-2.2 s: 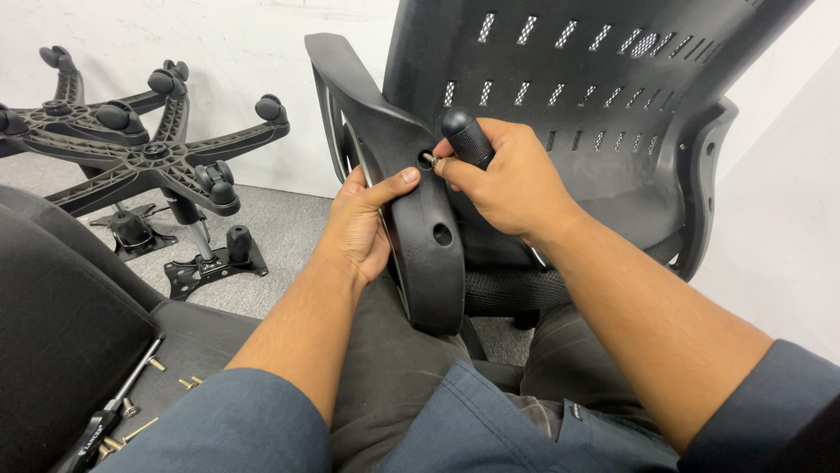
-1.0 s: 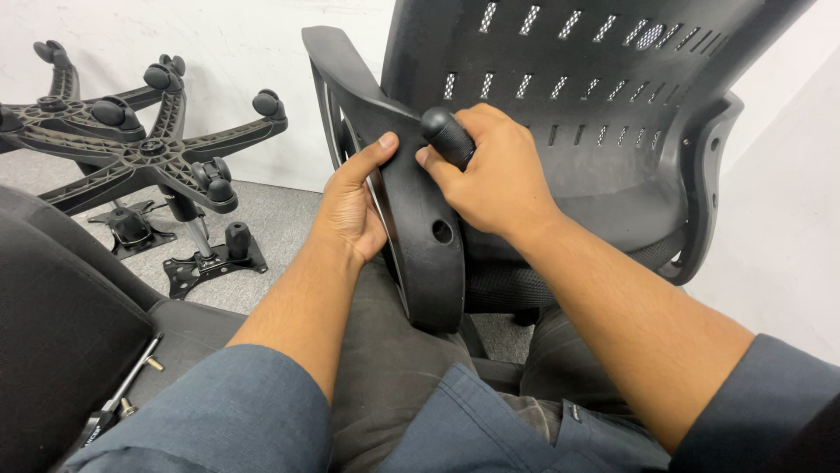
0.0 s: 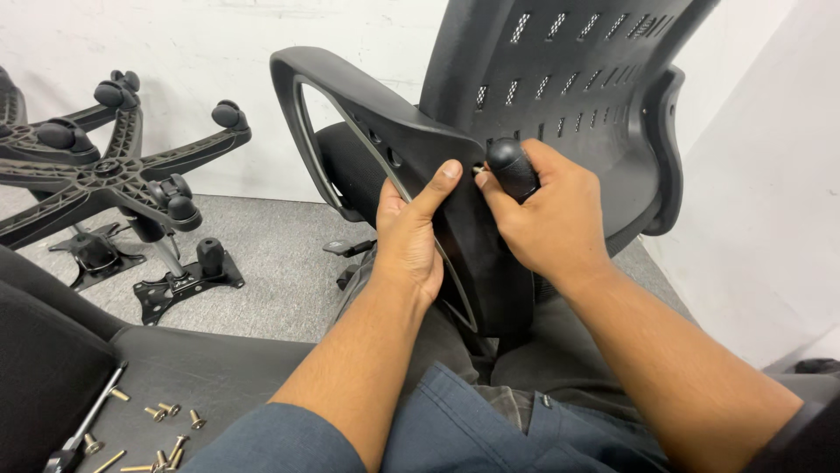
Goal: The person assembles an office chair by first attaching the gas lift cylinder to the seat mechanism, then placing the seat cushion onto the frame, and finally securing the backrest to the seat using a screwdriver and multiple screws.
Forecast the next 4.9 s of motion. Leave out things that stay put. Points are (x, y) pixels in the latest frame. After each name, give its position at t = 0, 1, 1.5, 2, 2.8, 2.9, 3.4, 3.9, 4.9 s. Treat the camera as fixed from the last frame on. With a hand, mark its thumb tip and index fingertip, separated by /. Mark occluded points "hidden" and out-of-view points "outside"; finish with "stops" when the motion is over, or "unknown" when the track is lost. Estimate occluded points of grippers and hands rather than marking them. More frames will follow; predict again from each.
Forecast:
black-handled screwdriver: (521, 188) (532, 195) (532, 196) (532, 193) (521, 196) (522, 198) (523, 196) (521, 197) (531, 219)
right hand: (483, 175)/(496, 174) (488, 180)/(499, 181) (490, 184)/(499, 175) (485, 179)/(503, 183) (481, 177)/(497, 181) (484, 184)/(494, 179) (475, 177)/(494, 179) (473, 187)/(484, 186) (477, 184)/(469, 165)

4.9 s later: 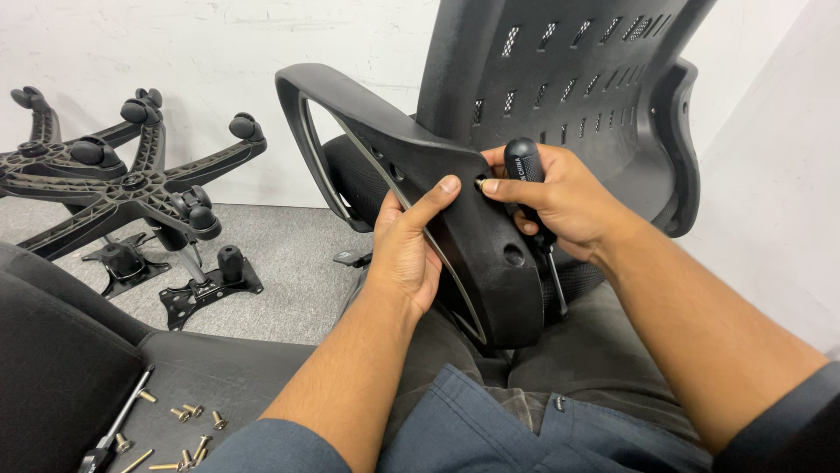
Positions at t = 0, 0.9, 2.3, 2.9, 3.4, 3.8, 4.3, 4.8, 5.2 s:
black-handled screwdriver: (538, 221) (536, 208) (526, 206) (516, 213) (509, 210) (507, 207) (512, 205) (509, 203) (507, 200)
black office chair with armrests: (504, 163) (501, 160) (495, 179) (487, 179) (481, 178) (480, 177) (482, 175) stops
left hand: (452, 181)/(434, 168) (382, 166)/(428, 164) (435, 156)/(481, 165) (398, 180)/(456, 188) (395, 172)/(456, 181) (393, 174)/(449, 181) (391, 173)/(455, 177) (387, 162)/(447, 165) (384, 161)/(444, 160)
right hand: (484, 188)/(475, 169) (481, 187)/(474, 167) (479, 201)/(478, 191) (469, 200)/(468, 180) (465, 200)/(459, 174) (468, 202)/(461, 172) (467, 197)/(460, 168) (465, 196)/(456, 159) (468, 194)/(454, 153)

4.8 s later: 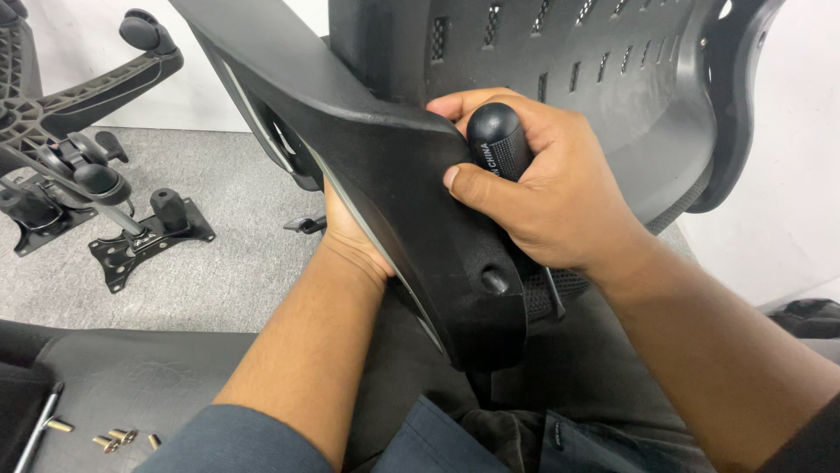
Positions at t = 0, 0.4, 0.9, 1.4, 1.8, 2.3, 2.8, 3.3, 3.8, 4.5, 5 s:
black-handled screwdriver: (516, 191) (515, 188) (511, 191) (512, 197) (507, 194) (505, 182) (510, 184) (524, 160) (531, 188) (547, 232) (555, 228)
black office chair with armrests: (472, 134) (473, 130) (472, 131) (475, 133) (472, 133) (470, 124) (472, 130) (475, 125) (491, 122) (517, 117) (524, 119)
left hand: (338, 110)/(425, 119) (332, 109)/(421, 109) (256, 119)/(410, 112) (282, 110)/(412, 110) (280, 105)/(415, 111) (281, 98)/(408, 96) (276, 102)/(418, 97) (274, 94)/(412, 87) (341, 126)/(397, 110) (432, 156)/(396, 124) (436, 164)/(407, 132)
right hand: (451, 178)/(437, 118) (457, 176)/(435, 109) (452, 174)/(446, 124) (452, 176)/(456, 152) (452, 175)/(456, 141) (449, 165)/(457, 135) (454, 171)/(459, 133) (461, 170)/(464, 132) (459, 161)/(461, 152) (459, 199)/(456, 158) (471, 198)/(471, 165)

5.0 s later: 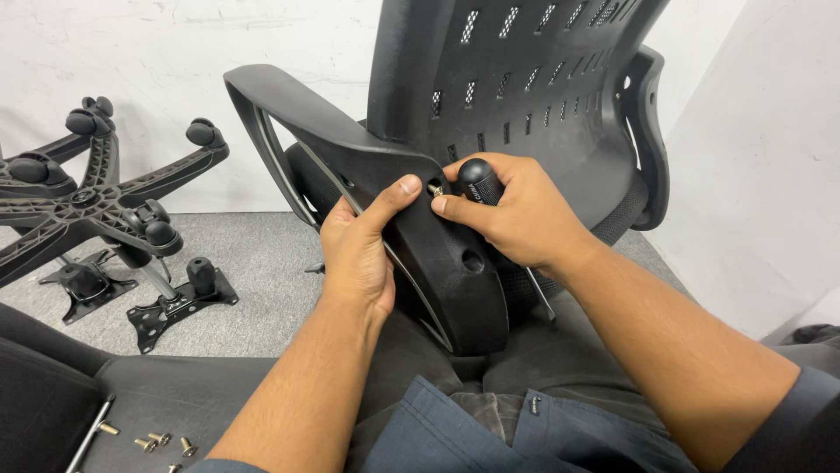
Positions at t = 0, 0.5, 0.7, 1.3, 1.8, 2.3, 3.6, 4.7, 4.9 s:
black-handled screwdriver: (500, 223) (482, 210) (470, 205) (463, 203) (475, 183) (550, 184) (529, 230) (528, 219) (523, 218)
brass screw: (436, 191) (432, 189) (428, 189) (425, 183) (438, 175) (450, 167) (433, 158) stops
black office chair with armrests: (467, 155) (465, 155) (464, 155) (461, 153) (466, 147) (471, 144) stops
left hand: (413, 184)/(397, 171) (410, 185)/(391, 173) (405, 185)/(390, 173) (406, 181)/(389, 173) (419, 169)/(401, 157) (433, 165)/(417, 157) (414, 155)/(402, 149) stops
right hand: (440, 206)/(441, 189) (438, 197)/(450, 191) (434, 194)/(452, 194) (428, 191)/(437, 186) (435, 166)/(459, 174) (521, 130)/(529, 158) (539, 246)/(529, 219) (549, 250)/(540, 205) (546, 249)/(537, 208)

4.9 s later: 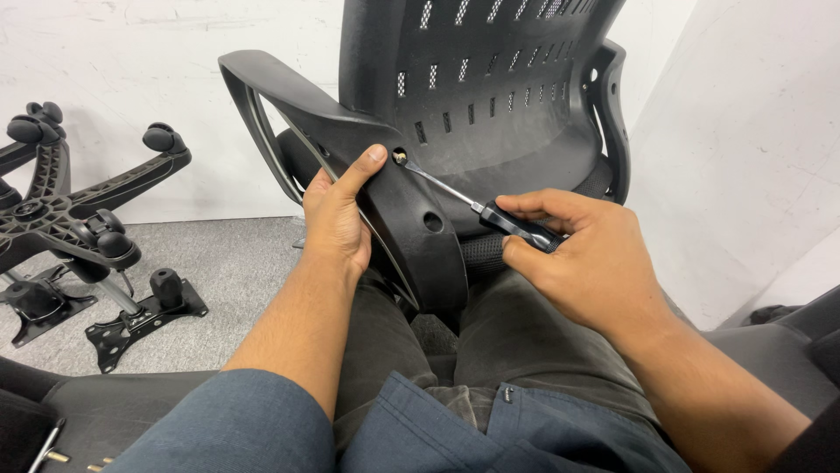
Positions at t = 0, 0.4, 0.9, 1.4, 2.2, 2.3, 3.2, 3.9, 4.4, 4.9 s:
black-handled screwdriver: (492, 214) (494, 210) (494, 196) (492, 189) (490, 205) (490, 207) (495, 211) stops
right hand: (515, 244)/(506, 204) (513, 232)/(503, 200) (503, 205)/(499, 179) (508, 221)/(499, 180) (502, 227)/(504, 197) (500, 226)/(501, 193) (507, 214)/(499, 207) (511, 215)/(495, 215) (516, 212)/(501, 212) (513, 211)/(502, 213)

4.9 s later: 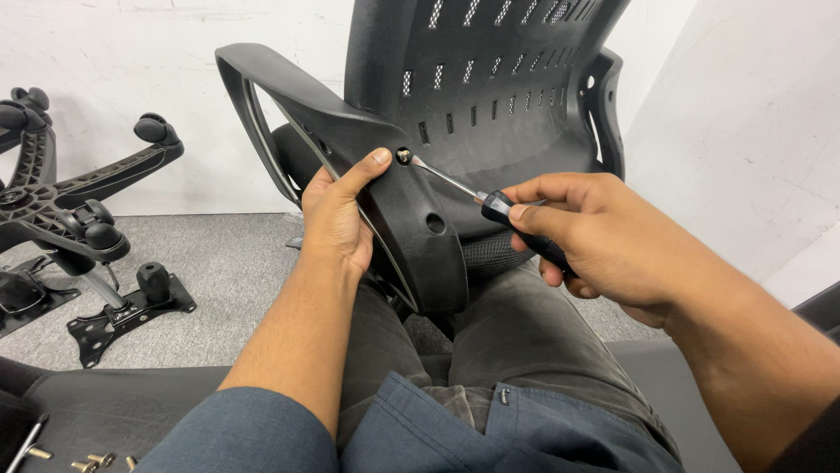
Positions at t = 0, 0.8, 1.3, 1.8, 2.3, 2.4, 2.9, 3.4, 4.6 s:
black-handled screwdriver: (496, 206) (496, 206) (498, 206) (497, 202) (489, 198) (488, 200) (532, 193) (543, 203) (594, 196)
left hand: (388, 156)/(373, 150) (388, 154)/(374, 149) (389, 156)/(373, 150) (390, 156)/(372, 150) (390, 156)/(371, 147) (389, 156)/(370, 146) (387, 157)/(373, 151) (386, 156)/(370, 151) (395, 174)/(351, 151)
right hand: (511, 211)/(500, 212) (511, 212)/(499, 210) (512, 211)/(500, 211) (508, 231)/(508, 209) (508, 218)/(507, 208) (495, 212)/(502, 224) (547, 198)/(543, 228) (533, 219)/(542, 229) (565, 206)/(554, 210)

